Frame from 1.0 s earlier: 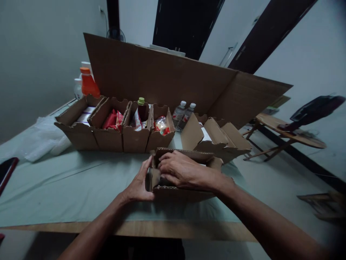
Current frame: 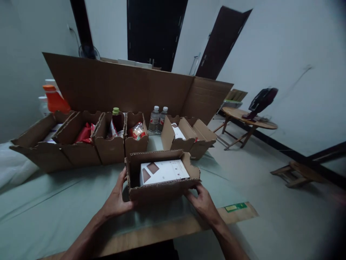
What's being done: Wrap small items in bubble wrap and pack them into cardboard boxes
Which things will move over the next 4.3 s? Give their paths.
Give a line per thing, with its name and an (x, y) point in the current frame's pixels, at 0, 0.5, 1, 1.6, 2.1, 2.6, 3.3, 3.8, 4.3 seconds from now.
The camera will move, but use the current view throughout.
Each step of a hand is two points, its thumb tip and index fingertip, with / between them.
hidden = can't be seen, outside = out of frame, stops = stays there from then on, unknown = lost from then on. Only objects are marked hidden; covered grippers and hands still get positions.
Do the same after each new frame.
open cardboard box containing a white carton: (161, 178) (173, 167) (168, 162) (166, 155) stops
small bubble wrap sheet: (12, 172) (12, 172) (12, 172) (12, 172) (12, 172) (12, 172) (6, 170) (8, 169) (57, 206)
left hand: (137, 198)/(127, 166) (154, 183)/(143, 156) (147, 183)/(139, 162) (137, 204)/(134, 179) (123, 219)/(128, 203) (104, 210)/(109, 200) outside outside (83, 209)/(91, 201)
right hand: (185, 188)/(184, 184) (191, 173)/(191, 168) (183, 171)/(184, 166) (150, 197)/(148, 189) (149, 198)/(147, 187) (149, 196)/(149, 185) unknown

